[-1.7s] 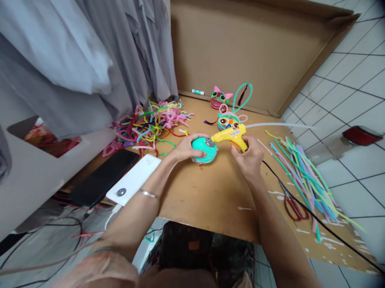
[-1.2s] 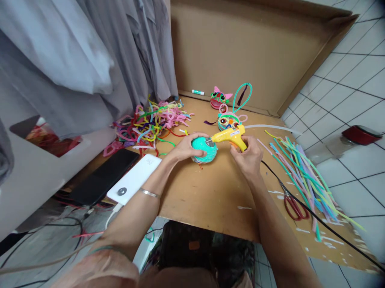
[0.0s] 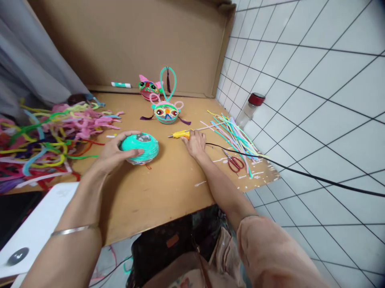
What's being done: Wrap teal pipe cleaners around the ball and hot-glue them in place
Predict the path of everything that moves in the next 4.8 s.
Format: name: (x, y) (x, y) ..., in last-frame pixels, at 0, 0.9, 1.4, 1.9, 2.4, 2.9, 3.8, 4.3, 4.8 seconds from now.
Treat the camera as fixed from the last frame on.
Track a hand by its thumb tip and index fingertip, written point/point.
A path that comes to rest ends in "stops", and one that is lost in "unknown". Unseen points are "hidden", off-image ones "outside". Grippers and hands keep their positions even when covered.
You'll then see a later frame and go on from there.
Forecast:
long teal pipe cleaner: hidden hidden hidden (266, 214) (183, 186) (192, 179) (192, 178) (197, 177) (203, 171)
left hand: (145, 150)/(138, 135) (148, 147)/(143, 136) (148, 147)/(144, 135) (147, 148)/(146, 133) (136, 139)/(144, 135) (135, 142)/(141, 136) stops
right hand: (183, 135)/(189, 133) (238, 137)/(239, 137) (244, 136)/(243, 133) (245, 203)/(237, 205) (165, 162)/(153, 154) (155, 146)/(149, 145) (154, 151)/(145, 152) (151, 151)/(145, 155) (152, 149)/(147, 152)

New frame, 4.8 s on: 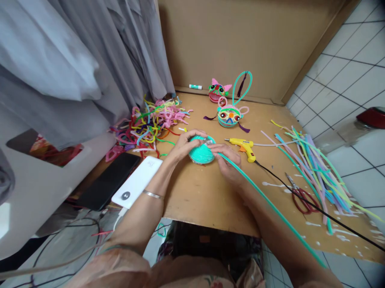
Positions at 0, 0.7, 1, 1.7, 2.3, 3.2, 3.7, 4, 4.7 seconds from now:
long teal pipe cleaner: (265, 198) (272, 149) (255, 128) (217, 114) (216, 103) (226, 114) (230, 113) (234, 114) (235, 119)
right hand: (214, 153)/(209, 154) (213, 149)/(213, 150) (211, 148)/(214, 147) (211, 146)/(213, 141) (212, 147)/(210, 127) (208, 146)/(214, 137) (212, 145)/(216, 136) (210, 144)/(217, 137) (208, 141)/(217, 137)

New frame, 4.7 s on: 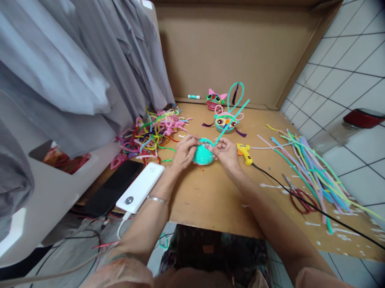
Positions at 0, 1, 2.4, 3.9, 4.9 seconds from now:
long teal pipe cleaner: (229, 125) (246, 136) (248, 140) (247, 156) (237, 163)
left hand: (195, 145)/(202, 147) (207, 159)/(203, 140) (207, 159)/(203, 139) (211, 160)/(207, 143) (211, 158)/(206, 142)
right hand: (206, 146)/(214, 142) (205, 145)/(212, 147) (205, 143)/(210, 150) (205, 148)/(203, 148) (204, 150)/(205, 141)

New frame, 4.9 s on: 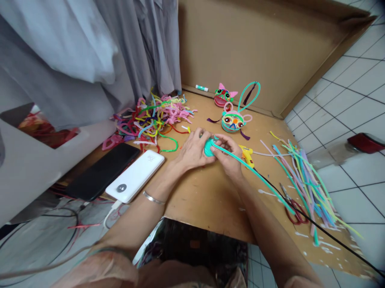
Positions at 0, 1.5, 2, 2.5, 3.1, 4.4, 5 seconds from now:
teal pipe-cleaner-wrapped ball: (210, 148) (207, 144) (202, 140) (208, 142) (209, 144) stops
yellow hot glue gun: (246, 153) (246, 153) (246, 153) (242, 150) (246, 134) (237, 135) (238, 136)
long teal pipe cleaner: (250, 169) (278, 173) (226, 187) stops
left hand: (214, 157)/(213, 139) (213, 147)/(203, 134) (210, 143)/(200, 130) (213, 148)/(205, 132) (212, 155)/(209, 135) (209, 157)/(212, 137) (208, 158)/(213, 137)
right hand: (211, 147)/(213, 138) (227, 146)/(226, 148) (227, 150)/(220, 138) (237, 152)/(247, 156) (241, 141)/(252, 137) (235, 143)/(242, 137) (238, 144)/(242, 140)

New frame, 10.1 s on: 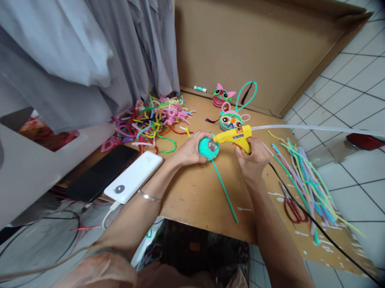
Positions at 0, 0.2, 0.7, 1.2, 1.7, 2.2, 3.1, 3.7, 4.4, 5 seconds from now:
teal pipe-cleaner-wrapped ball: (208, 148) (208, 148) (207, 148) (207, 148) (208, 148) (207, 148) (197, 135) (196, 133) (198, 136) (210, 149)
yellow hot glue gun: (236, 135) (236, 135) (237, 136) (238, 135) (235, 137) (238, 137) (247, 150) (248, 156) (248, 156) hidden
long teal pipe cleaner: (224, 187) (224, 187) (224, 187) (224, 187) (224, 187) (224, 187) (224, 187) (221, 184) (252, 121) (296, 182)
left hand: (205, 160)/(212, 140) (205, 160)/(212, 140) (206, 160)/(212, 139) (204, 160)/(211, 139) (205, 160)/(212, 139) (205, 158)/(211, 138) (200, 142)/(195, 123) (199, 140)/(194, 122) (201, 142)/(196, 124) (212, 158)/(213, 138)
right hand: (239, 145)/(241, 140) (239, 146)/(241, 141) (240, 146)/(242, 141) (240, 145)/(243, 142) (237, 146)/(241, 142) (238, 145)/(243, 142) (248, 149)/(254, 152) (210, 162)/(208, 162) (231, 148)/(231, 149) (246, 147)/(240, 143)

